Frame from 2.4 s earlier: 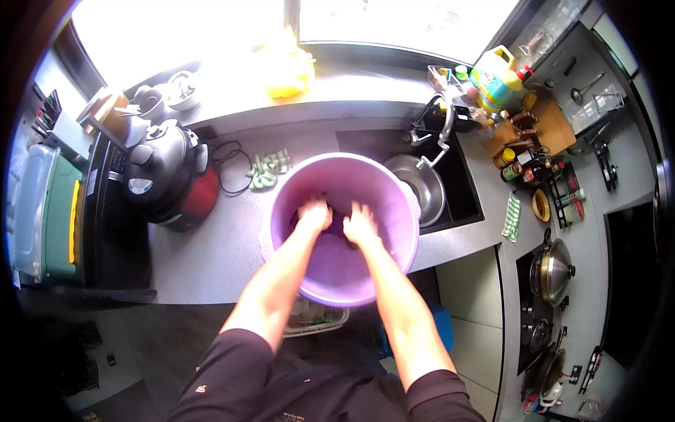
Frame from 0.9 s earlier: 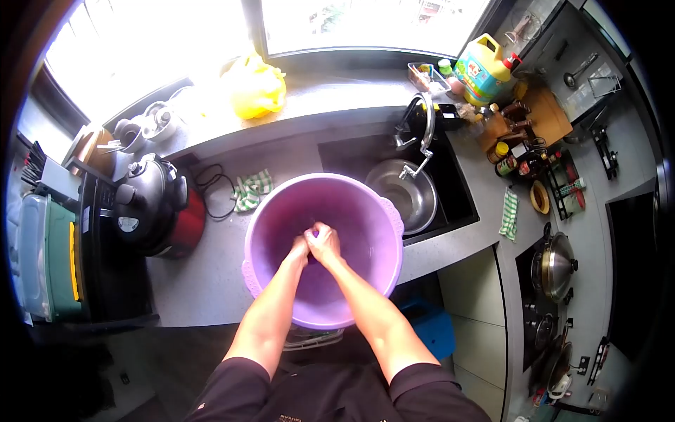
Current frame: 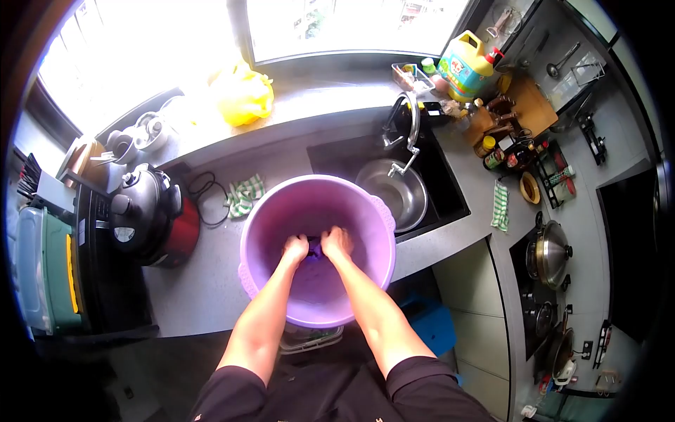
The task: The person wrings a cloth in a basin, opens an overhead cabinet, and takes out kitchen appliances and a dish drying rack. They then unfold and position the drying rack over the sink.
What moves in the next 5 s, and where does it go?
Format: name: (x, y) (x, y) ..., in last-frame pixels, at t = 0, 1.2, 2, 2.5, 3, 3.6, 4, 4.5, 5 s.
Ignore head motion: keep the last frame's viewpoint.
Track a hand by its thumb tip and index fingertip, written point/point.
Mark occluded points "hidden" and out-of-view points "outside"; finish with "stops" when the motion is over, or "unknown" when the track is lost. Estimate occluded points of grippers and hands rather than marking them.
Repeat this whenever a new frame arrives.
purple cloth: (314, 249) (315, 218) (318, 236) (332, 231) (346, 255) (353, 249) (373, 260) (445, 301) (410, 357)
left hand: (303, 231)/(298, 239) (315, 222)/(322, 223) (328, 247)/(324, 239) (336, 260)/(332, 253) (350, 268)/(354, 256) (349, 262)/(351, 248) (360, 261)/(366, 245) (452, 311)/(449, 299) (415, 362)/(408, 353)
right hand: (325, 230)/(333, 229) (315, 221)/(321, 216) (329, 227)/(324, 224) (333, 231)/(335, 224) (354, 257)/(347, 253) (356, 249)/(363, 228) (398, 280)/(409, 260) (436, 350)/(433, 343) (434, 359)/(432, 365)

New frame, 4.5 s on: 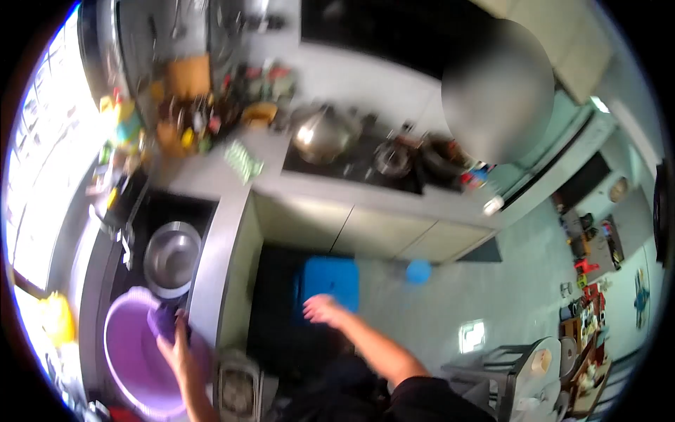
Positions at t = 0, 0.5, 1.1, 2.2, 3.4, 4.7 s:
purple cloth: (164, 321) (276, 348) (296, 351) (392, 314) (443, 247) (463, 180)
blue plastic stool: (329, 288) (329, 288) (343, 287) (458, 294) (465, 300) hidden
left hand: (179, 320)/(176, 312) (286, 346)/(275, 346) (307, 347)/(286, 347) (400, 313)/(388, 315) (450, 252)/(446, 250) (473, 185)/(460, 176)
right hand: (311, 308)/(304, 305) (355, 295)/(365, 296) (354, 292)/(356, 296) (463, 309)/(454, 313) (490, 291)/(488, 291) (554, 80)/(559, 79)

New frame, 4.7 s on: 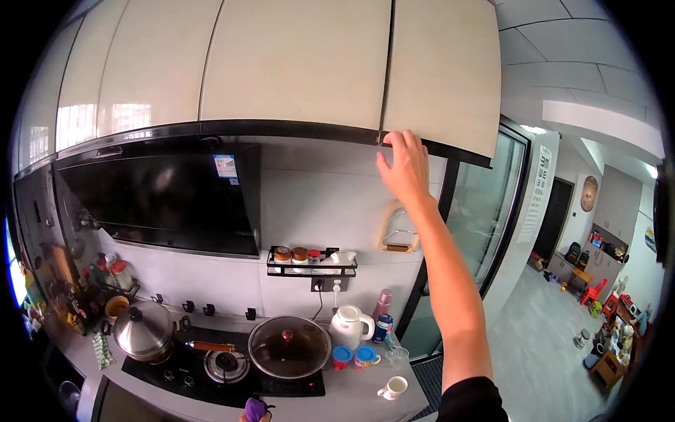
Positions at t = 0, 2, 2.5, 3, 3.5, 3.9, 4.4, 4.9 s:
purple cloth: (255, 409) hidden hidden hidden outside outside (246, 408) (240, 403)
cream cabinet door with black frame: (443, 79) (555, 91) (555, 91) (555, 91) hidden hidden hidden hidden

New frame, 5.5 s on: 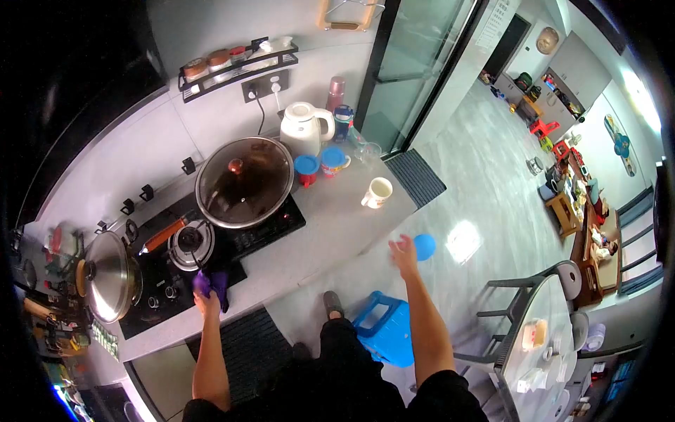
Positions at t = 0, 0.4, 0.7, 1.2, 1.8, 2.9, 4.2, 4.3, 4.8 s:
blue plastic stool: (386, 329) (386, 329) (386, 329) (386, 329) (386, 329) (386, 329) (345, 314) stops
white mug: (378, 192) (376, 189) (367, 175) (359, 168) stops
left hand: (209, 292)/(197, 284) (214, 311)/(199, 301) (223, 307)/(210, 295) (226, 305)/(216, 293) (244, 305)/(250, 309) (363, 350)/(357, 345) (355, 345)/(336, 346) stops
right hand: (389, 244)/(399, 236) (372, 196)/(386, 175) (366, 182)/(377, 162) (357, 175)/(370, 156) (379, 296)/(381, 291) (436, 357)/(439, 354) (371, 317)/(376, 305) (373, 319)/(378, 308) (377, 321)/(383, 312)

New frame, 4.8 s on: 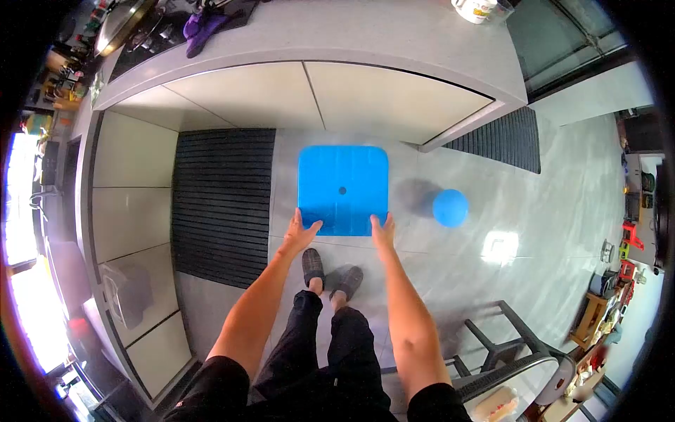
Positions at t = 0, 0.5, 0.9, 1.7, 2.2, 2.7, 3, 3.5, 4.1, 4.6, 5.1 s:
blue plastic stool: (343, 191) (345, 170) stops
left hand: (318, 224)/(297, 209) (270, 275)/(264, 261) (225, 326)/(219, 315) (199, 274)/(195, 261) unknown
right hand: (372, 214)/(389, 213) (641, 309)/(652, 263) unknown

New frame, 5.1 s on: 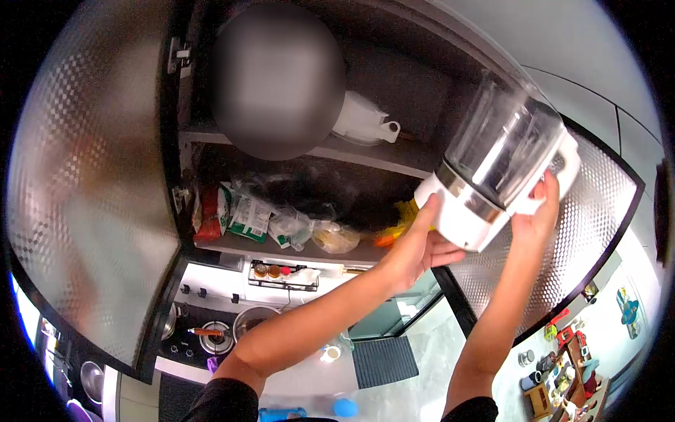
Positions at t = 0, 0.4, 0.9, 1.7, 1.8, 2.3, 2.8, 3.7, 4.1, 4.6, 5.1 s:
glass blender jug with white handle: (496, 164) (461, 283) (362, 345) (314, 402) (314, 404) (315, 382) (312, 365) (310, 361) (309, 358) (308, 354) (310, 348)
left hand: (432, 196)/(456, 211) (388, 288)/(422, 296) (307, 347)/(330, 354) (281, 393)/(293, 401) (284, 394)/(294, 401) (300, 380)/(298, 383) (297, 362)/(300, 366) (295, 359)/(299, 362) (295, 355)/(299, 359) (290, 353)/(294, 356) (295, 370)/(296, 373)
right hand: (547, 172)/(538, 162) (510, 309)/(503, 298) (395, 375)/(398, 362) (332, 420)/(334, 416) (329, 421)/(332, 417) (319, 396)/(321, 393) (313, 379)/(315, 376) (308, 374)/(311, 373) (306, 371)/(309, 369) (303, 366)/(308, 364) (310, 382)/(315, 374)

